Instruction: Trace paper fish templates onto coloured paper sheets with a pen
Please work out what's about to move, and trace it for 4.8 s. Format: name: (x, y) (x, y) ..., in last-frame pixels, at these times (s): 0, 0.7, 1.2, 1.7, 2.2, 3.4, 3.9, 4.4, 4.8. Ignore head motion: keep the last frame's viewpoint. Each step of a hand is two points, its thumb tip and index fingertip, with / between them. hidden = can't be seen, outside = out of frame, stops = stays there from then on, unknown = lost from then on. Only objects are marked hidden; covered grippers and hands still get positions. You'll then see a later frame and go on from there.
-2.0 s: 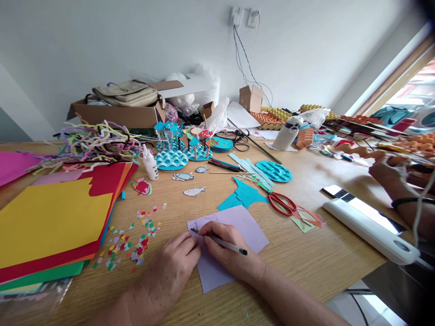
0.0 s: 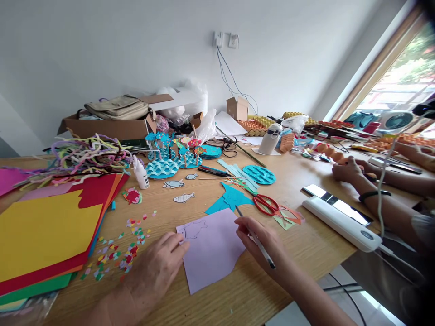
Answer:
ballpoint pen with black ends: (256, 238) (255, 241) (274, 253) (228, 239) (232, 237) (244, 226) (260, 247) (229, 241) (222, 244)
lilac paper sheet: (212, 249) (212, 248) (214, 250) (209, 250) (209, 250) (203, 242) (214, 248) (212, 255) (212, 255)
left hand: (173, 252)/(189, 250) (177, 228)/(180, 217) (174, 249)/(190, 254) (188, 269)/(196, 275) (189, 268)/(189, 277) unknown
right hand: (240, 231)/(235, 228) (245, 240)/(240, 227) (249, 235)/(239, 235) (211, 236)/(208, 236) (216, 232)/(213, 232) (237, 225)/(233, 217) (252, 237)/(248, 236) (212, 235)/(208, 235) (209, 239)/(205, 240)

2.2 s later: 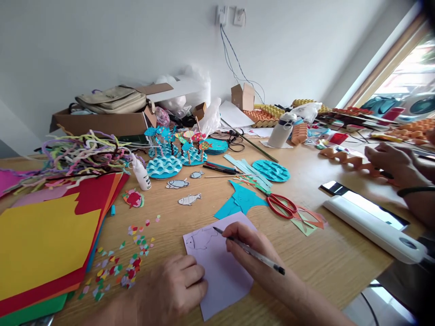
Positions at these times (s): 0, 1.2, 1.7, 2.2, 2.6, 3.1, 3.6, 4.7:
ballpoint pen with black ends: (249, 250) (260, 233) (281, 260) (246, 257) (237, 258) (232, 261) stops
lilac paper sheet: (220, 264) (213, 251) (227, 259) (224, 267) stops
right hand: (229, 243)/(226, 244) (251, 232)/(247, 222) (270, 247)/(265, 246) (225, 249)/(220, 249) (222, 251)/(217, 252) (217, 254)/(210, 255) (217, 254)/(209, 254) (220, 251)/(212, 252)

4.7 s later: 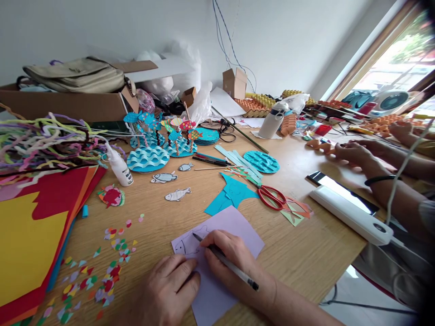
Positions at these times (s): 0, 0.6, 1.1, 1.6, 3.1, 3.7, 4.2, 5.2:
ballpoint pen with black ends: (226, 261) (239, 262) (235, 269) (234, 270) (237, 270) (234, 271) (235, 270) (238, 269)
right hand: (210, 251)/(201, 252) (219, 259)/(216, 261) (216, 266)/(210, 269) (215, 265)/(209, 268) (217, 265)/(212, 267) (216, 266)/(209, 268) (217, 265)/(211, 269) (218, 263)/(213, 265)

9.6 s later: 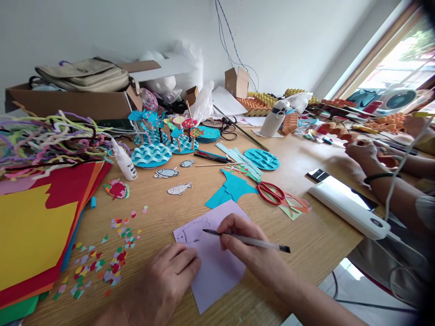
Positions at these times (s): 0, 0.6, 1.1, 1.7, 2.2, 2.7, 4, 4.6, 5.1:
ballpoint pen with black ends: (246, 240) (224, 226) (223, 230) stops
left hand: (192, 271)/(203, 262) (186, 264)/(200, 255) (186, 254)/(195, 246) (186, 250)/(197, 241) stops
right hand: (223, 238)/(221, 238) (210, 226)/(207, 227) (209, 230)/(205, 231) (210, 232)/(204, 233) (209, 233)/(203, 234) (209, 232)/(203, 233) stops

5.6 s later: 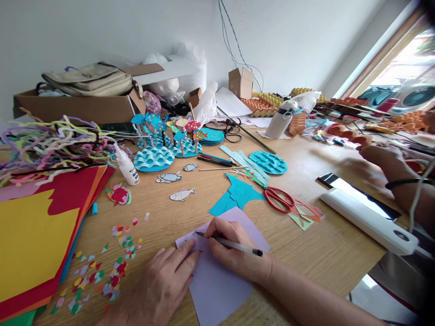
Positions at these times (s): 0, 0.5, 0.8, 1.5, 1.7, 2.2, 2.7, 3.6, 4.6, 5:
ballpoint pen with black ends: (229, 243) (229, 243) (229, 243) (229, 242) (228, 243) (227, 244) (235, 235) (266, 257) (269, 280) (272, 282)
left hand: (186, 264)/(201, 252) (187, 264)/(200, 252) (187, 264)/(200, 254) (185, 265)/(200, 253) (185, 264)/(201, 252) (185, 264)/(201, 252) (186, 265)/(201, 256) (175, 235)/(178, 223) (189, 239)/(192, 226) (192, 242)/(193, 233)
right hand: (214, 241)/(209, 242) (215, 242)/(209, 243) (215, 242)/(209, 243) (214, 240)/(210, 241) (214, 242)/(207, 242) (213, 242)/(206, 243) (216, 226)/(213, 230) (247, 260)/(242, 247) (246, 287)/(242, 260) (248, 286)/(243, 259)

